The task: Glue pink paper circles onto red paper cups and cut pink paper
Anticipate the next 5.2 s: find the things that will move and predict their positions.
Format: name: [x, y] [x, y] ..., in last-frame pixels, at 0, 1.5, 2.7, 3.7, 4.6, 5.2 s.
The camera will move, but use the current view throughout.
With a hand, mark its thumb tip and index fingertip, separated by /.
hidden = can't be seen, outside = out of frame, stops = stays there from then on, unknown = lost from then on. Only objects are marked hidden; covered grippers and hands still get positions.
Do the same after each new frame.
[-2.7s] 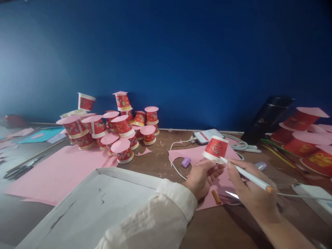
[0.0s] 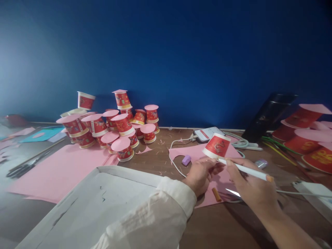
red paper cup with white rim: [217, 147] [226, 155] [219, 153] [218, 152] [216, 150] [215, 150]
white marker with orange end: [245, 170] [246, 161] [244, 171] stops
left hand: [221, 158]/[218, 159] [235, 167]/[230, 163] [228, 163]/[224, 161] [225, 162]/[221, 157] [221, 158]/[215, 156] [219, 158]/[214, 155]
right hand: [228, 160]/[226, 162] [230, 152]/[231, 150] [229, 162]/[227, 161] stops

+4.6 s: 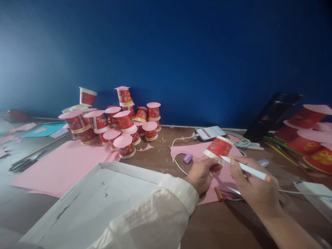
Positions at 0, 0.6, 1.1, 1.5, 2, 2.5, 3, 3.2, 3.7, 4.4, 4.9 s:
white marker with orange end: [246, 168] [247, 168] [246, 168] [247, 168] [247, 168] [245, 168] [244, 168] [258, 171] [250, 170] [245, 169] [244, 169]
left hand: [224, 157]/[218, 154] [221, 156]/[216, 153] [219, 155]/[215, 153] [216, 155]/[212, 153] [215, 154]/[213, 152] [217, 153]/[214, 154] [216, 152]/[213, 154] stops
right hand: [232, 160]/[229, 159] [232, 161]/[230, 160] [232, 160]/[231, 159] [233, 160]/[231, 159] [232, 160]/[231, 159] [231, 160]/[230, 160] [231, 161]/[229, 163] [241, 160]/[238, 156] [235, 162]/[229, 157] [231, 162]/[227, 160] [230, 161]/[226, 162]

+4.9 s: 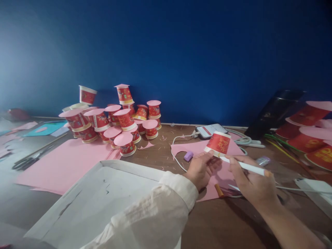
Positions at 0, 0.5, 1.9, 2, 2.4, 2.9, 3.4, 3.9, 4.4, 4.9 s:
white marker with orange end: [245, 166] [252, 167] [247, 165] stops
right hand: [230, 159]/[227, 159] [238, 159]/[231, 151] [232, 158]/[229, 157] [232, 158]/[228, 157] [234, 158]/[230, 155] [232, 158]/[228, 158] [233, 157]/[229, 155] [231, 158]/[227, 157] [234, 158]/[229, 155] [233, 157]/[229, 155]

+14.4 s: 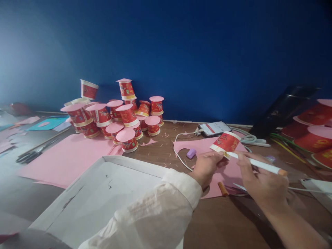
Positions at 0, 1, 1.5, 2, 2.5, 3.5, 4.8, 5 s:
left hand: [230, 149]/[226, 155] [229, 151]/[226, 155] [229, 149]/[226, 155] [224, 150]/[225, 152] [222, 151]/[225, 152] [224, 149]/[224, 153] [227, 152]/[229, 154] [222, 150]/[225, 151]

